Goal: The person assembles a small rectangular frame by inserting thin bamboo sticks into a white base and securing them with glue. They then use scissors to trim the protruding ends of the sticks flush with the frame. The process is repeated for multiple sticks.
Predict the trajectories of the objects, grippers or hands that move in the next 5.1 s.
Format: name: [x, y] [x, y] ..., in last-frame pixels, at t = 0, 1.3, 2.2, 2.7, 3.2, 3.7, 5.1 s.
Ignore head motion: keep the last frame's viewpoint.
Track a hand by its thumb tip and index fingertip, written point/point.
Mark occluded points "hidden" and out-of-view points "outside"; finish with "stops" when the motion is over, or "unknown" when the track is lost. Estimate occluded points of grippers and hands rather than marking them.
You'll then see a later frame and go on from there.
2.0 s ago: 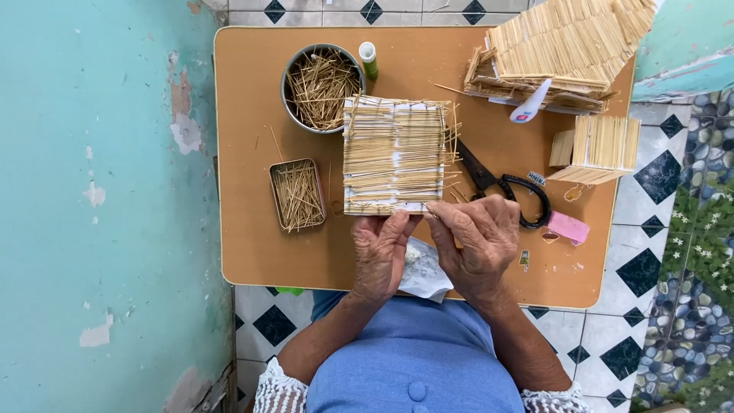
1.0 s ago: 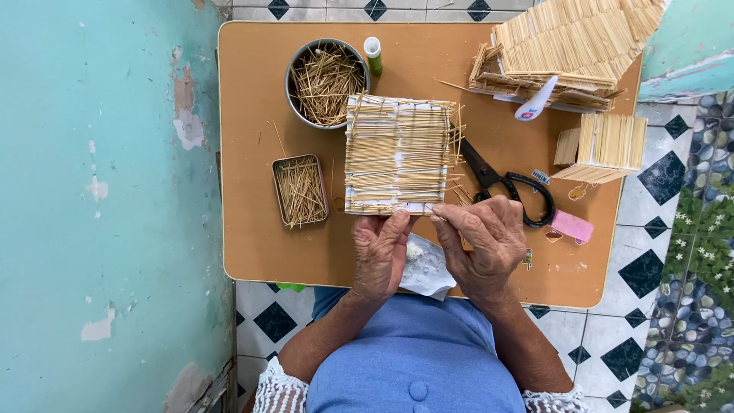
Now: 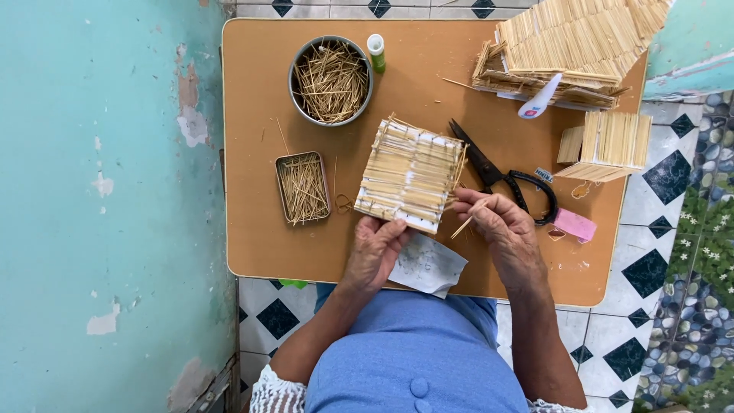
white square base covered with bamboo sticks: [409, 176] [410, 157] [381, 155] stops
thin bamboo stick: [466, 224] [458, 211] [420, 237] [363, 214] [335, 216] [332, 211] [330, 202]
left hand: [406, 219]/[401, 200] [403, 228]/[401, 198] [424, 253]/[426, 238] [367, 229]/[365, 217] [337, 226]/[338, 216] [334, 221]/[336, 213] [335, 212]/[336, 205]
right hand: [475, 206]/[469, 214] [466, 195]/[461, 204] [415, 239]/[412, 237] [395, 97]/[391, 108] [351, 94]/[357, 81] [345, 90]/[357, 78] [326, 75]/[351, 76]

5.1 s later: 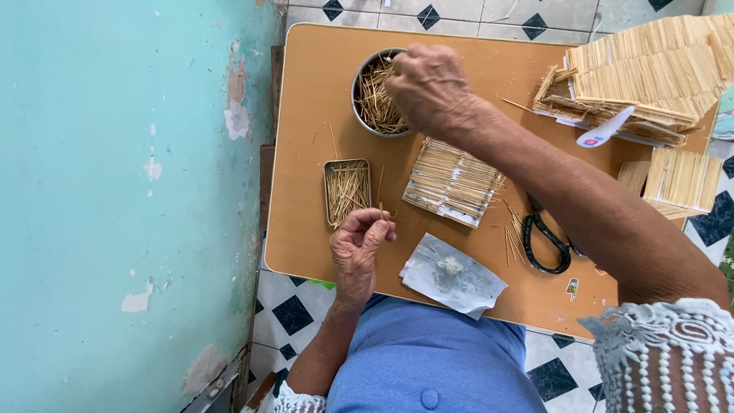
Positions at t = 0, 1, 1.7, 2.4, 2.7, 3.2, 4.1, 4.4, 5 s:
thin bamboo stick: [381, 212] [377, 202] [354, 167] [366, 174] [378, 174] [399, 176] [434, 220] [446, 216] [490, 210]
thin bamboo stick: hidden [381, 89] [363, 162] [377, 179] hidden hidden hidden hidden hidden
left hand: [384, 223]/[386, 216] [377, 214]/[376, 205] [364, 168]/[362, 163] [380, 175]/[377, 173] [393, 182]/[395, 180] [407, 180]/[400, 169] [448, 229]/[439, 228] [459, 221]/[451, 219] [484, 235]/[476, 240]
right hand: [386, 86]/[410, 89] [384, 79]/[378, 80] [373, 177]/[372, 161] [374, 185]/[381, 181] [377, 175]/[373, 173] [383, 163]/[389, 160] [433, 227]/[448, 221] [448, 219]/[459, 217] [482, 238]/[483, 237]

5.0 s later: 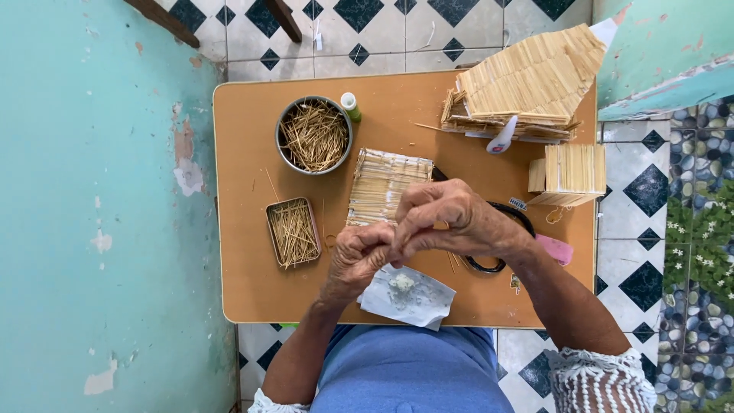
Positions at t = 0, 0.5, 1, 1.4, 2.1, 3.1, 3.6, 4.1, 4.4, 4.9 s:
thin bamboo stick: [401, 226] [431, 215] [478, 170] [475, 175] [478, 178] [449, 251] [443, 258] [431, 265] [425, 266] [424, 266]
left hand: [412, 248]/[407, 254] [414, 222]/[424, 215] [372, 215]/[383, 213] [350, 228]/[360, 226] [342, 234]/[351, 232] [354, 245]/[346, 222] [356, 247]/[344, 219] [355, 244]/[341, 216] [356, 246]/[342, 215] [350, 247]/[336, 216]
right hand: [392, 254]/[395, 252] [424, 215]/[424, 222] [471, 164]/[474, 166] [469, 171]/[471, 175] [473, 175]/[474, 179] [447, 252]/[446, 253] [438, 258]/[440, 257] [427, 260]/[429, 259] [421, 262]/[423, 261] [419, 265]/[422, 262]

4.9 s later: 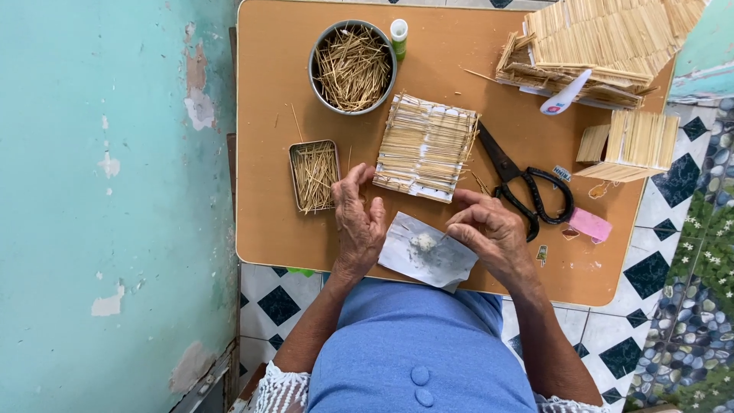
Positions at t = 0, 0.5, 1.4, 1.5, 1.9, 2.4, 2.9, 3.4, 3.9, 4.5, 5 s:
white square base covered with bamboo sticks: [425, 148] [434, 148] [429, 148] [428, 147] [428, 148] [428, 148] [431, 152] [433, 151] [433, 150] [422, 151] [409, 151]
thin bamboo stick: [452, 228] [461, 214] [462, 197] [461, 196] [457, 198] [461, 201] [461, 204] [463, 205] [468, 208] [480, 220] [480, 224]
left hand: [373, 200]/[363, 166] [378, 195]/[367, 169] [373, 192]/[367, 171] [374, 193]/[365, 171] [376, 219]/[359, 190] [391, 215]/[398, 193] [392, 190]/[412, 169] [405, 188]/[415, 166] [413, 200]/[412, 166] [410, 218]/[407, 174] [406, 227]/[397, 188]
right hand: [447, 226]/[449, 224] [463, 210]/[461, 217] [465, 190]/[462, 194] [464, 189]/[460, 194] [458, 191]/[455, 194] [463, 193]/[458, 196] [463, 197]/[460, 199] [463, 199]/[460, 202] [469, 202]/[465, 204] [481, 218]/[481, 216] [464, 217]/[473, 214]

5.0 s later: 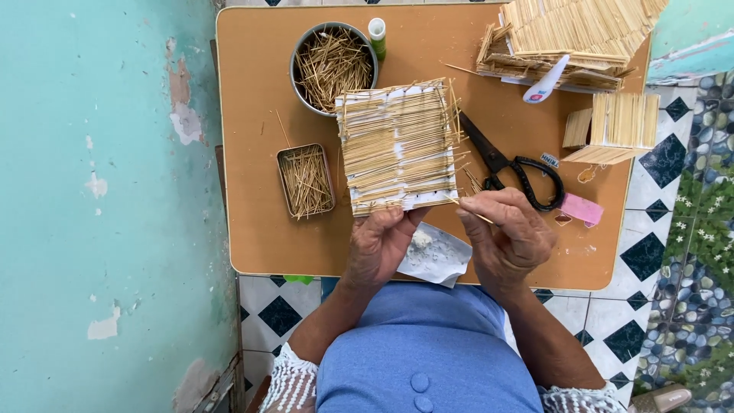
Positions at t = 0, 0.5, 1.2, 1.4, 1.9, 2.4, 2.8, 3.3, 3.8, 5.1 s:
thin bamboo stick: [471, 211] [476, 204] [461, 197] [463, 198] [462, 194] [453, 194] [446, 192] [440, 189] stops
left hand: [400, 223]/[388, 186] [404, 222]/[389, 186] [408, 217]/[391, 180] [409, 212]/[392, 174] [408, 211]/[387, 171] [412, 207]/[393, 172] [412, 201]/[389, 174] [415, 200]/[390, 176] [381, 196]/[408, 182] [372, 198]/[399, 180]
right hand: [455, 205]/[463, 202] [459, 195]/[464, 191] [453, 190]/[458, 188] [449, 191]/[452, 188] [449, 187]/[452, 183] [437, 186]/[442, 185] [432, 185]/[437, 185] [432, 186]/[436, 185] [432, 182]/[439, 180] [430, 183]/[433, 183]

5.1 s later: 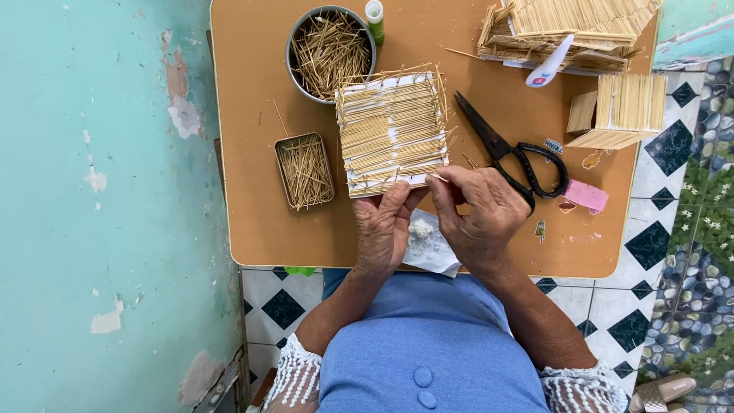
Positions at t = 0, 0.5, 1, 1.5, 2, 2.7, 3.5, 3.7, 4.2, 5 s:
white square base covered with bamboo sticks: [392, 133] [397, 135] [401, 140] [403, 145] [408, 141] [398, 111] [385, 108] [385, 112] [375, 116] [369, 119]
left hand: [373, 188]/[400, 170] [401, 183]/[407, 162] [409, 193]/[405, 171] [409, 198]/[412, 197] [410, 195]/[417, 193] [401, 168]/[380, 122] [399, 171]/[391, 147] [401, 179]/[391, 158] [411, 188]/[394, 173] [411, 179]/[390, 164]
right hand: [431, 169]/[434, 170] [435, 170]/[431, 155] [421, 177]/[439, 165] [425, 178]/[445, 178] [426, 184]/[442, 174] [468, 167]/[470, 136] [449, 164]/[447, 169] [443, 167]/[444, 176] [421, 180]/[426, 189] [418, 183]/[423, 191]

